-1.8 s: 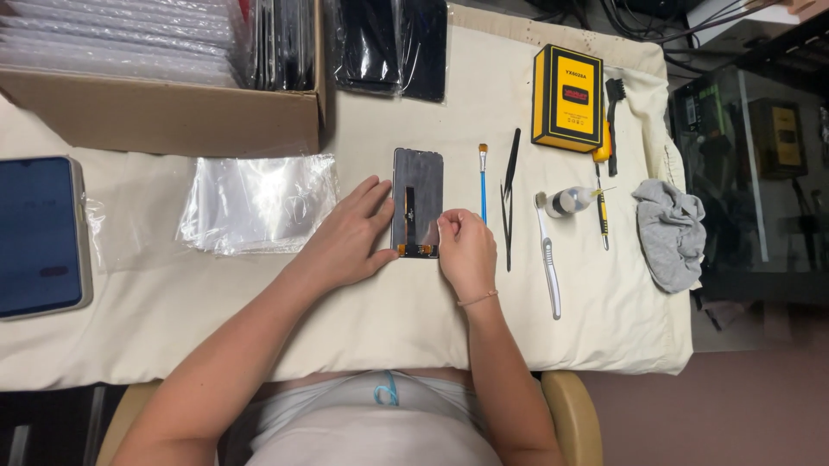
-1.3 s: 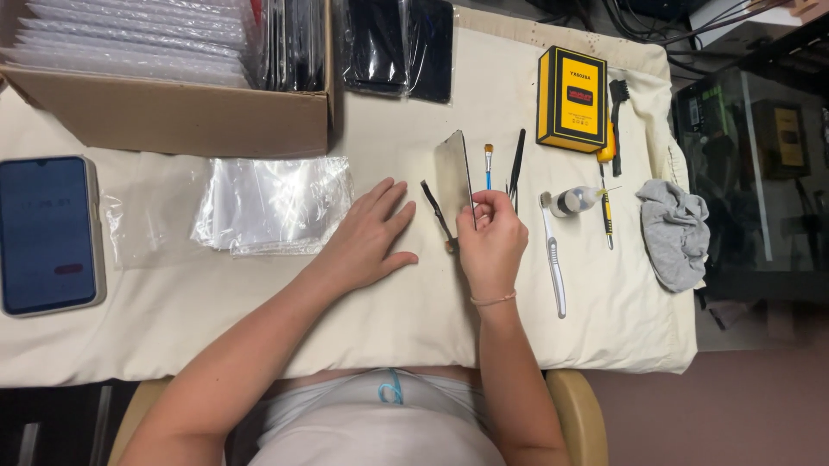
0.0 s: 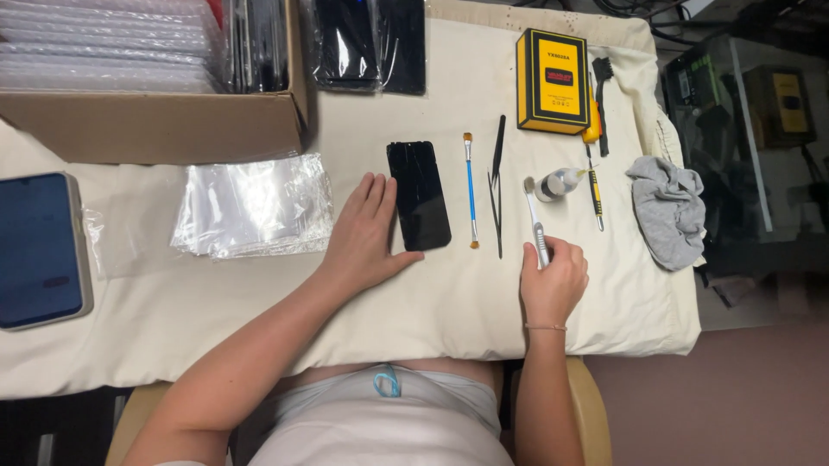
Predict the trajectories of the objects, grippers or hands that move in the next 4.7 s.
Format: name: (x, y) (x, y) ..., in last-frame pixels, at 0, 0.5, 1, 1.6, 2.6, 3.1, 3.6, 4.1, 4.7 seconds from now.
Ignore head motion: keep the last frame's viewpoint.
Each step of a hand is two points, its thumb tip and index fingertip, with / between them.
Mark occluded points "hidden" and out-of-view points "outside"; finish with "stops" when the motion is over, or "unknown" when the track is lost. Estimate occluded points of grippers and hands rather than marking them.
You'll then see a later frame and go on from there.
white toothbrush: (539, 237) (546, 234) (469, 222) (472, 182) (458, 186) (462, 237) (514, 217) (457, 195) (464, 253)
left hand: (427, 256)/(391, 182) (422, 228)/(393, 221) (397, 211)/(396, 210) (413, 240)/(387, 190) (409, 250)/(393, 196) (405, 250)/(392, 197) (407, 250)/(392, 197) (398, 250)/(386, 187) (397, 250)/(380, 180)
right hand: (530, 247)/(546, 243) (546, 243)/(552, 235) (445, 228)/(453, 232) (440, 196)/(463, 190) (462, 190)/(454, 165) (468, 244)/(443, 231) (520, 224)/(519, 204) (452, 197)/(438, 191) (465, 256)/(445, 250)

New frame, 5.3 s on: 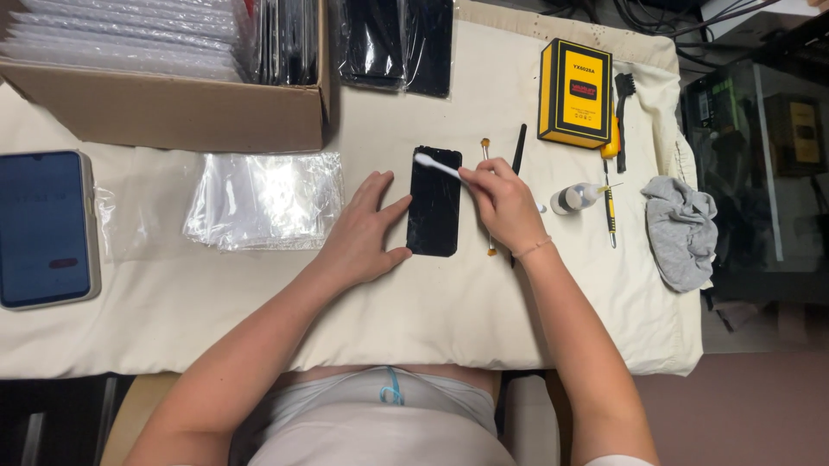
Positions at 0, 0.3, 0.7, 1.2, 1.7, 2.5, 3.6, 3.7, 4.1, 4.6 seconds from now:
white toothbrush: (477, 181) (487, 255) (493, 179) (506, 258) (499, 193) (494, 195) (481, 272) (482, 272) (471, 181) (473, 271)
right hand: (472, 183)/(458, 173) (487, 255)/(470, 246) (491, 180)/(478, 168) (503, 261)/(490, 250) (497, 191)/(489, 175) (492, 191)/(484, 176) (479, 275)/(465, 264) (479, 271)/(466, 261) (466, 181)/(458, 168) (467, 273)/(453, 261)

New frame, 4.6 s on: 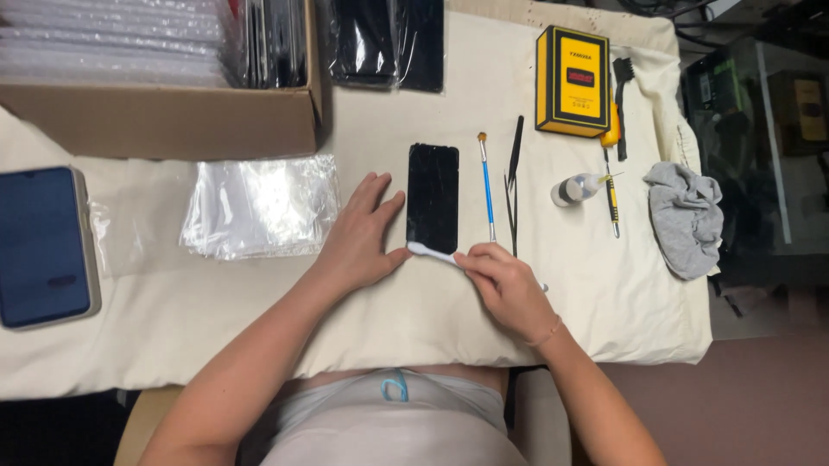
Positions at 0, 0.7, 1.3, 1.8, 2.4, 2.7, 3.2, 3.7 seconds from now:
white toothbrush: (474, 267) (500, 194) (492, 214) (476, 257) (492, 192) (483, 267) (485, 188) (490, 255)
right hand: (468, 269)/(454, 257) (495, 194)/(484, 180) (489, 212)/(480, 198) (472, 260)/(457, 247) (488, 194)/(477, 181) (477, 269)/(464, 258) (483, 192)/(472, 172) (485, 254)/(477, 238)

